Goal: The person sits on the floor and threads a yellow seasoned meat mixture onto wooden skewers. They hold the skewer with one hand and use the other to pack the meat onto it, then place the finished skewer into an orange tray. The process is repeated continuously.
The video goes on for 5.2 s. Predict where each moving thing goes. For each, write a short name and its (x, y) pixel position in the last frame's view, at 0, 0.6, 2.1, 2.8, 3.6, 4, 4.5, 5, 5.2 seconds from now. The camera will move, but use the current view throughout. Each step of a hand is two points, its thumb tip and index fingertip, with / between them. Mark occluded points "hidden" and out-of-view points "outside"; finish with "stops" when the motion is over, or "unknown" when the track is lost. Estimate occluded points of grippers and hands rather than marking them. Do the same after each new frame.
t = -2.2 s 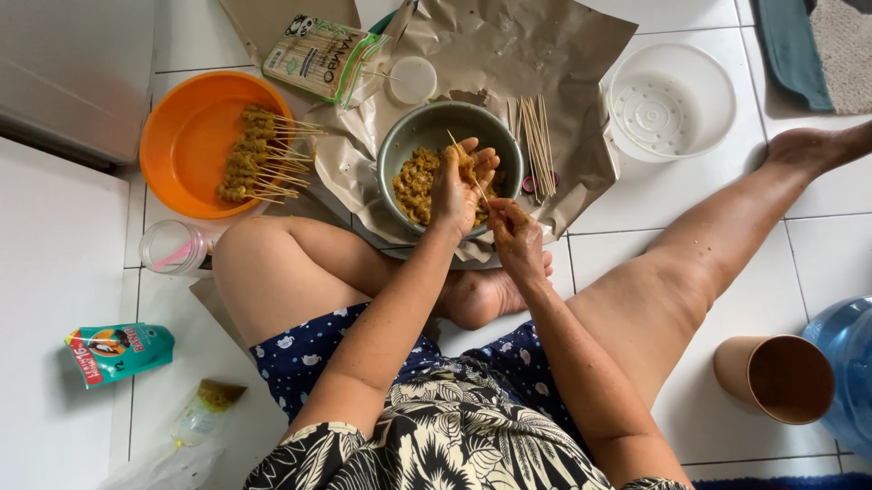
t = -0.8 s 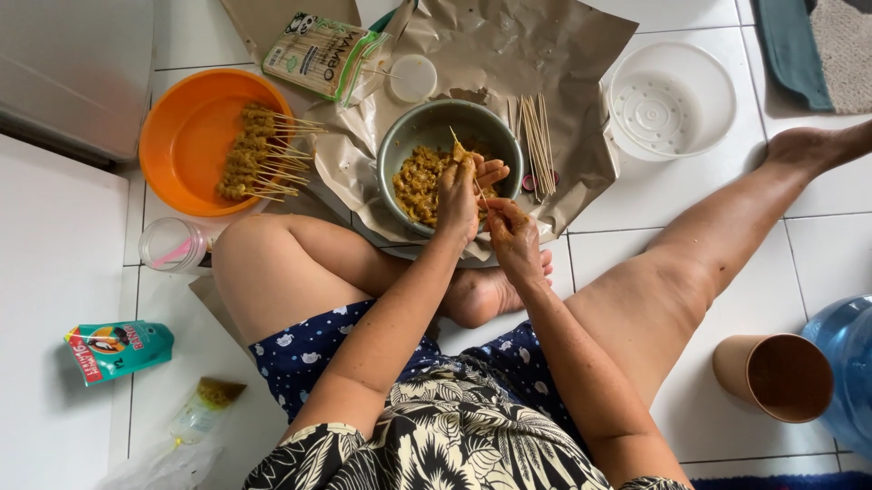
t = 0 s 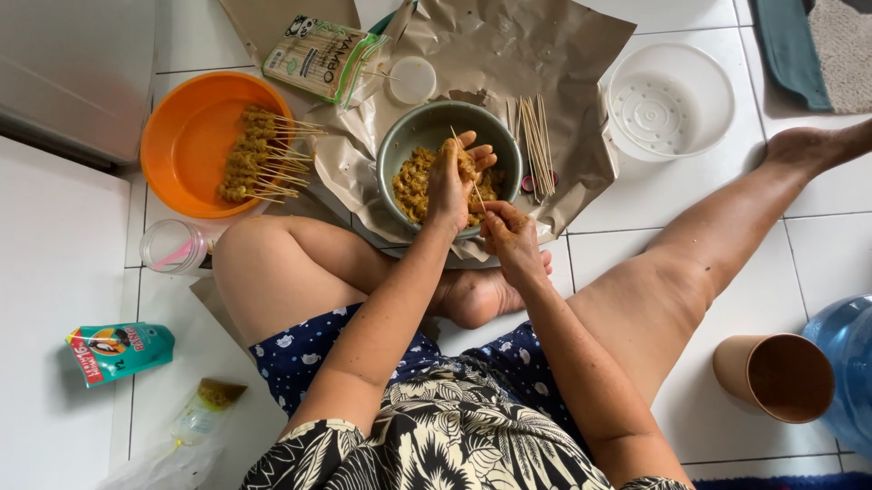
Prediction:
wooden skewer with seasoned meat: (469, 167) (466, 169) (466, 172) (467, 171) (471, 169) (486, 162) (496, 158) (490, 162) (489, 163)
left hand: (447, 140)/(470, 132) (447, 142)/(471, 137) (453, 147)/(467, 160) (448, 155)/(479, 159) (456, 152)/(482, 149) (410, 124)/(438, 127) (453, 189)/(445, 187) (445, 177)/(441, 184) (440, 170)/(440, 171)
right hand: (490, 212)/(476, 205) (487, 214)/(473, 204) (486, 216)/(475, 209) (490, 215)/(477, 207) (491, 214)/(478, 207) (503, 207)/(491, 200) stops

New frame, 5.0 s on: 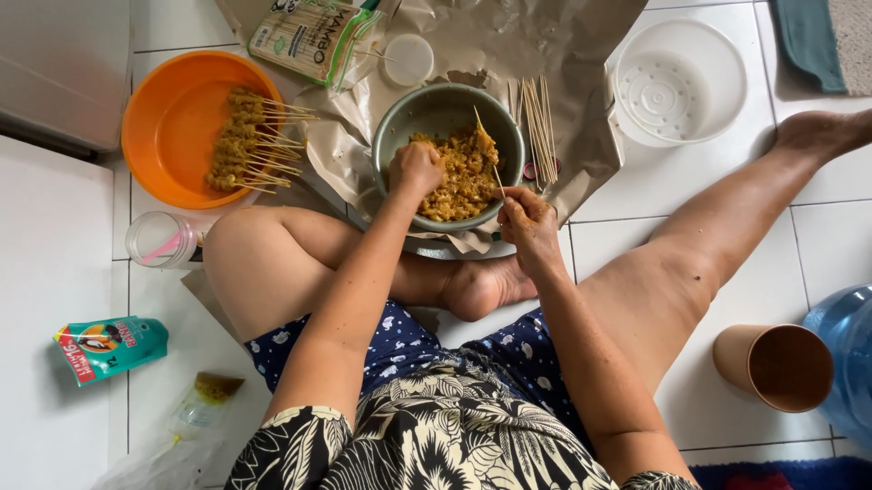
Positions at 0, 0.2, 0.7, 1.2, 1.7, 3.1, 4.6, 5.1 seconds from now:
wooden skewer with seasoned meat: (489, 151) (488, 152) (482, 154) (479, 154) (467, 158) stops
piece of yellow seasoned meat: hidden (425, 158) (430, 145) (430, 138) (423, 128) (432, 129) (441, 127) (444, 131)
left hand: (442, 163)/(438, 171) (437, 157)/(437, 158) (439, 136)/(436, 140) (438, 126)/(437, 134) (430, 124)/(431, 121) (440, 131)/(439, 125) (433, 120)/(444, 118) (440, 124)/(451, 123)
right hand: (507, 199)/(496, 191) (507, 199)/(495, 191) (503, 201)/(491, 194) (503, 202)/(490, 194) (494, 206)/(484, 198) stops

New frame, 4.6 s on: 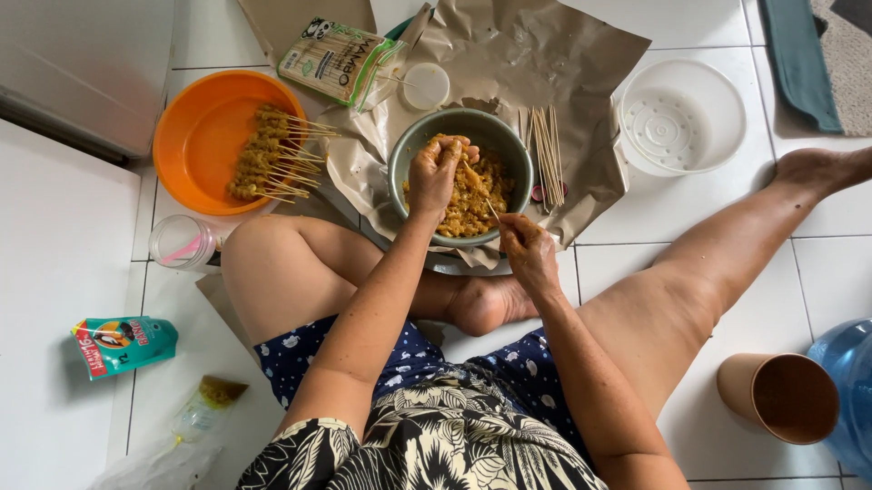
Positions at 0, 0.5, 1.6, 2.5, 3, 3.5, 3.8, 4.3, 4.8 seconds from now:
piece of yellow seasoned meat: (459, 148) (462, 152) (469, 157) (456, 161) (448, 166) (447, 168) (452, 164) (461, 171) (475, 164)
left hand: (452, 141)/(462, 140) (459, 145)/(469, 145) (460, 153)/(473, 148) (439, 158)/(450, 156) (461, 164)/(457, 161) (461, 179)/(463, 173) (464, 179)/(469, 173) (479, 192)/(485, 185) (477, 186)/(486, 178)
right hand: (502, 227)/(496, 219) (503, 224)/(495, 216) (504, 224)/(498, 216) (497, 229)/(489, 217) (491, 231)/(485, 221) (485, 232)/(477, 222) (484, 234)/(474, 223) (483, 243)/(481, 231) (495, 237)/(490, 226)

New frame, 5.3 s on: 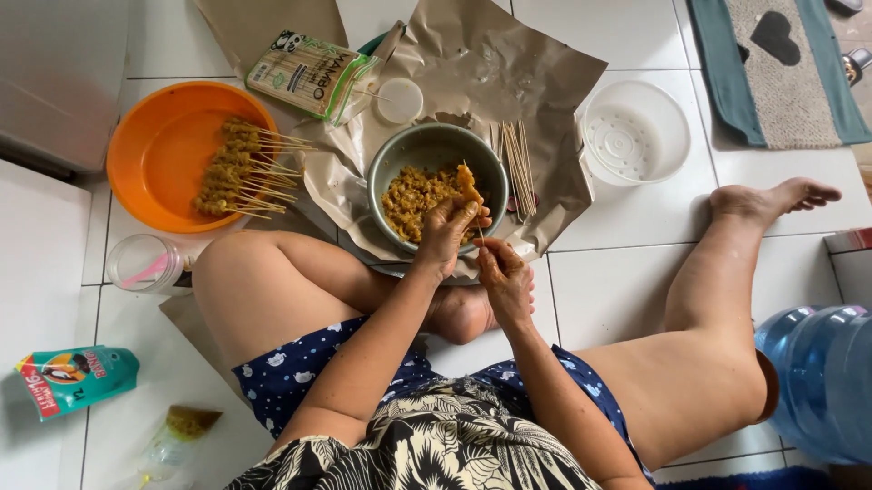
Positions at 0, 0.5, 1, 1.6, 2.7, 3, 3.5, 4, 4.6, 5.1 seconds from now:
wooden skewer with seasoned meat: (473, 200) (477, 206) (448, 184) (428, 187) (435, 197) (440, 194) (436, 201) (438, 201) (434, 205) (440, 196)
piece of yellow seasoned meat: (466, 178) (469, 184) (436, 157) (406, 160) (413, 167) (422, 165) (417, 171) (420, 176) (417, 177) (428, 173)
left hand: (475, 205)/(481, 198) (488, 206)/(486, 196) (444, 171)/(451, 170) (418, 168)/(425, 167) (414, 162)/(417, 160) (412, 159)/(409, 148) (410, 164)/(414, 163) (404, 155)/(407, 156) (412, 167)/(411, 162) (445, 182)/(442, 179)
right hand: (482, 250)/(474, 243) (490, 253)/(478, 248) (466, 232)/(456, 226) (449, 224)/(440, 219) (457, 231)/(446, 226) (461, 231)/(450, 227) (460, 237)/(447, 235) (463, 237)/(451, 235) (460, 240)/(448, 237) (461, 235)/(451, 229)

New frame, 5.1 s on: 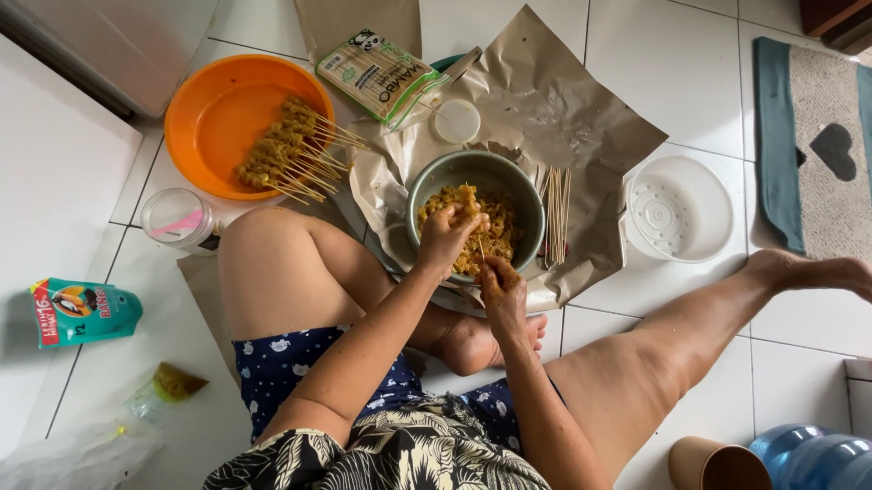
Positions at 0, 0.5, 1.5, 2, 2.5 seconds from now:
left hand: (483, 212)/(479, 207) (479, 212)/(479, 204) (481, 205)/(472, 201) (479, 207)/(475, 201) (463, 186)/(456, 183)

